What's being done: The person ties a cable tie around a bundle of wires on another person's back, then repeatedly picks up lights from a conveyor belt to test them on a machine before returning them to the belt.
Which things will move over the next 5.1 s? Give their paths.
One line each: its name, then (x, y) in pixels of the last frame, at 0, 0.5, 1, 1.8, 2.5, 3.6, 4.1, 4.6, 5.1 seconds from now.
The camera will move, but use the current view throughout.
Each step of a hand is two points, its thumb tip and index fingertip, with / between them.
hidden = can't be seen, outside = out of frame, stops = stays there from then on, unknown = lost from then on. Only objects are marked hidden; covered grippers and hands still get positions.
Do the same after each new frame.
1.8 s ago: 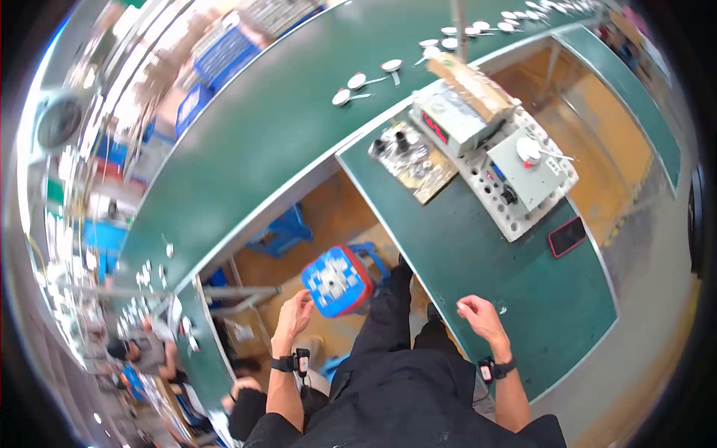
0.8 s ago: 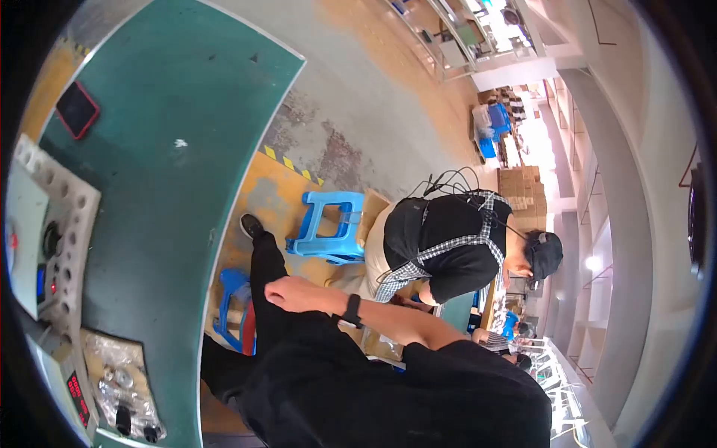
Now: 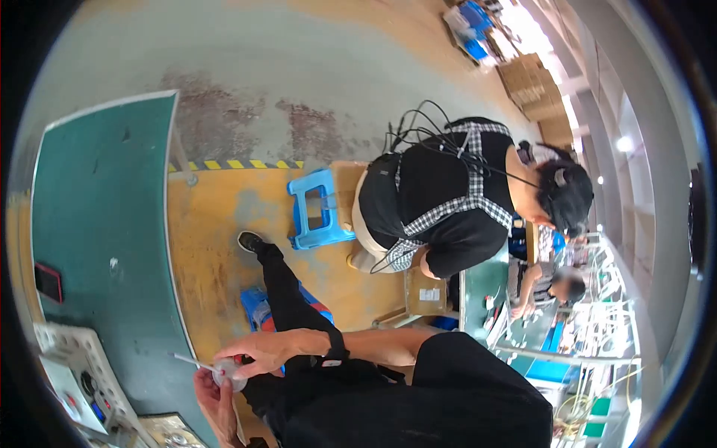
white round downlight with red clips: (229, 373) (265, 290) (345, 238) (460, 161) (461, 156) hidden hidden (486, 170) (471, 167)
bundle of black wires: (431, 137) (431, 137) (431, 137) (442, 155) (445, 166) (466, 152) (466, 152) (474, 159) (454, 173)
white cable tie: hidden (464, 144) (464, 144) (468, 146) (462, 150) (481, 139) (481, 139) (487, 143) (474, 152)
left hand: (227, 382)/(210, 365) (265, 304)/(254, 285) (347, 168)/(346, 160) (459, 139)/(471, 142) (459, 145)/(456, 154) (468, 106)/(472, 109) (471, 135)/(472, 137) (472, 141)/(480, 144) (454, 156)/(457, 171)
right hand: (239, 374)/(224, 362) (257, 282)/(251, 276) (386, 193)/(376, 193) (450, 164)/(448, 169) (453, 162)/(448, 160) (440, 160)/(436, 170) (463, 151)/(460, 158) (462, 149)/(475, 152) (461, 153)/(465, 156)

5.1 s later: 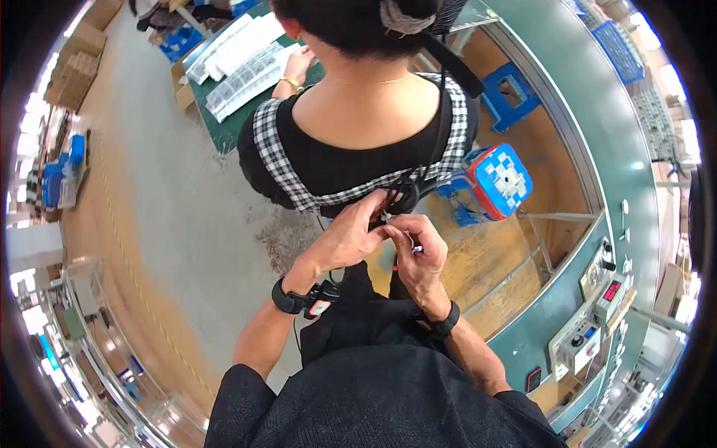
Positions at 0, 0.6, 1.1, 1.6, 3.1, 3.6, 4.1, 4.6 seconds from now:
white round downlight with red clips: (429, 228) (426, 247) (439, 244) (455, 275) (518, 363) (594, 340) (610, 327) (596, 325)
bundle of black wires: (398, 202) (401, 195) (404, 206) (389, 206) (373, 246) (373, 246) hidden hidden
white cable tie: (387, 217) (407, 208) (423, 212) (419, 213) (467, 283) hidden hidden hidden
left hand: (393, 230)/(395, 202) (408, 214)/(408, 203) (418, 215)/(417, 208) (407, 224)/(403, 201) (513, 373)/(517, 347) (588, 328)/(588, 315) (620, 304)/(616, 304) (580, 291)/(575, 289)
right hand: (390, 228)/(397, 225) (428, 200)/(429, 204) (441, 200)/(438, 204) (454, 237)/(449, 238) (568, 333)/(539, 320) (603, 327)/(599, 322) (616, 315)/(614, 311) (593, 335)/(592, 330)

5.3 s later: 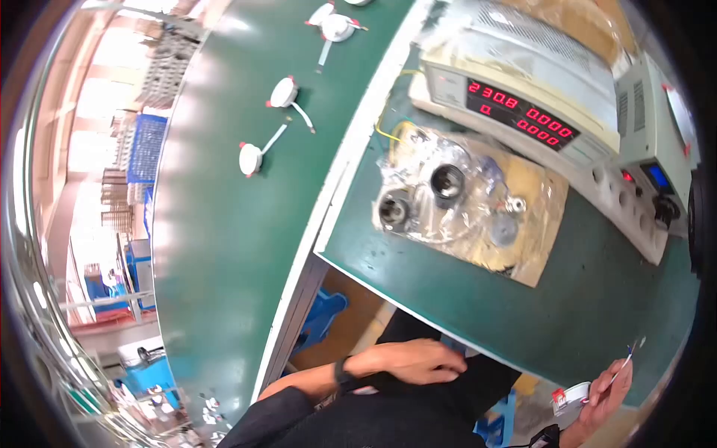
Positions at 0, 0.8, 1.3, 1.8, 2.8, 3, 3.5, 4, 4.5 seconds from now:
white round downlight with red clips: (572, 398) (534, 400) (502, 399) (533, 361) (493, 355) (474, 346) (497, 316) (504, 304) (502, 304)

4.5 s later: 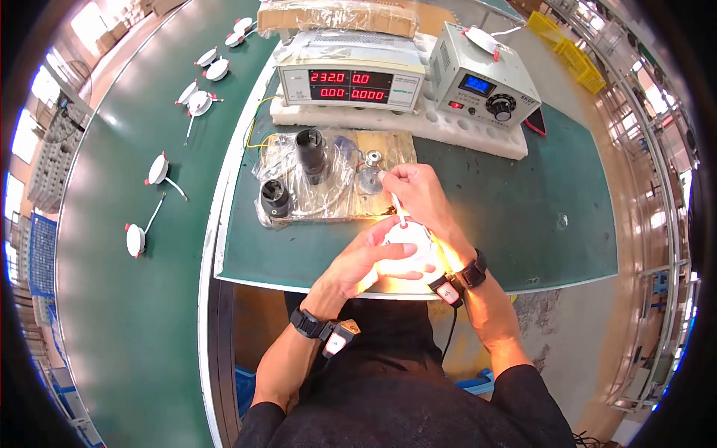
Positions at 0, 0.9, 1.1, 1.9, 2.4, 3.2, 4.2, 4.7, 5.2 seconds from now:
white round downlight with red clips: (407, 246) (407, 246) (407, 245) (406, 247) (164, 373) (181, 431) stops
white round downlight with red clips: (136, 240) (136, 240) (136, 240) (136, 240) (136, 240) (126, 269) (416, 324) (401, 289) (417, 252)
left hand: (414, 247)/(422, 225) (423, 248)/(426, 226) (423, 246)/(426, 226) (422, 246)/(425, 227) (159, 362)/(162, 360) (133, 265)/(124, 253) (350, 243)/(363, 257) (397, 268)/(411, 252) (424, 264)/(429, 233)
right hand: (383, 178)/(386, 191) (384, 176)/(387, 190) (383, 177)/(386, 190) (383, 177)/(386, 189) (387, 183)/(390, 203) (363, 254)/(363, 259) (383, 276)/(377, 275) (388, 214)/(383, 225) (378, 179)/(387, 200)

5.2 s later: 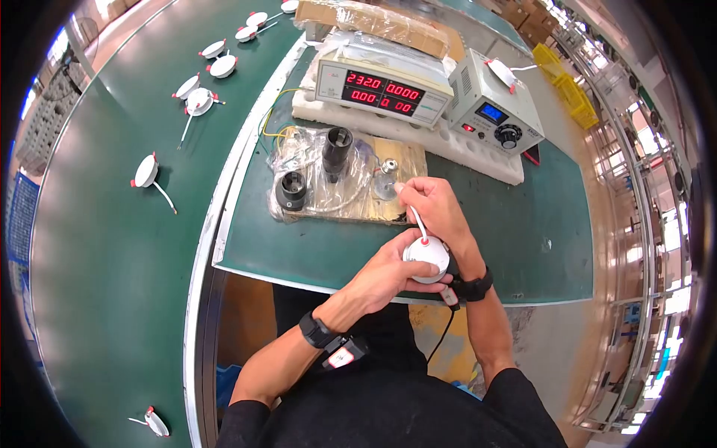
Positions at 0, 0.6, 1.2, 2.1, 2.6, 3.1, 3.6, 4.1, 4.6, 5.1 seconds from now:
white round downlight with red clips: (426, 260) (427, 247) (426, 247) (427, 248) (427, 247) (427, 248) (427, 249) (151, 402) (149, 431) (149, 431)
white round downlight with red clips: (147, 171) (147, 171) (147, 171) (147, 171) (147, 171) (147, 171) (147, 171) (147, 171) (147, 171) (143, 338)
left hand: (437, 270)/(441, 243) (441, 252)/(440, 227) (444, 250)/(443, 226) (449, 250)/(445, 227) (445, 253)/(445, 230) (443, 254)/(444, 231) (435, 235)/(441, 229) (150, 394)/(143, 400) (145, 264)/(148, 241) (150, 281)/(149, 275)
right hand: (399, 187)/(403, 208) (397, 183)/(405, 201) (400, 184)/(404, 199) (399, 183)/(407, 203) (400, 184)/(408, 204) (401, 185)/(407, 204) (402, 185)/(407, 202) (409, 176)/(410, 196) (408, 206)/(410, 227) (375, 245)/(376, 259)

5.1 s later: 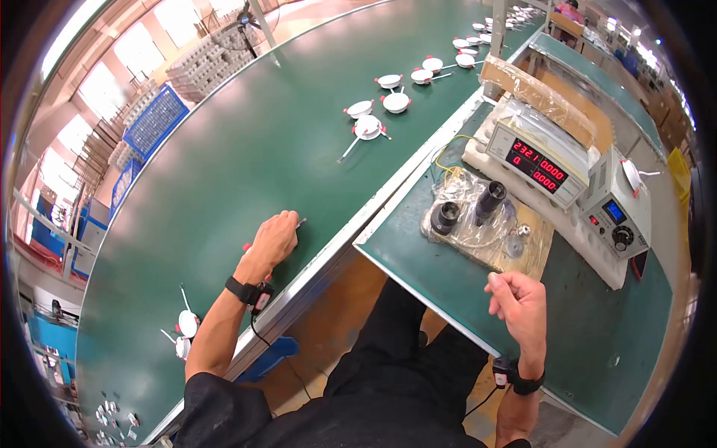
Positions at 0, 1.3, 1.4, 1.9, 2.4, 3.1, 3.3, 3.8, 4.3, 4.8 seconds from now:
white round downlight with red clips: (257, 262) (478, 348) (477, 355) (500, 322) (515, 314) (507, 311) stops
left hand: (290, 227)/(292, 222) (495, 276)/(492, 292) (492, 276)/(489, 293) (511, 311)/(520, 296) (526, 315)/(535, 298) stops
right hand: (494, 278)/(489, 291) (499, 310)/(492, 310) (498, 308)/(491, 310) (538, 262)/(527, 270) (527, 246)/(523, 258) stops

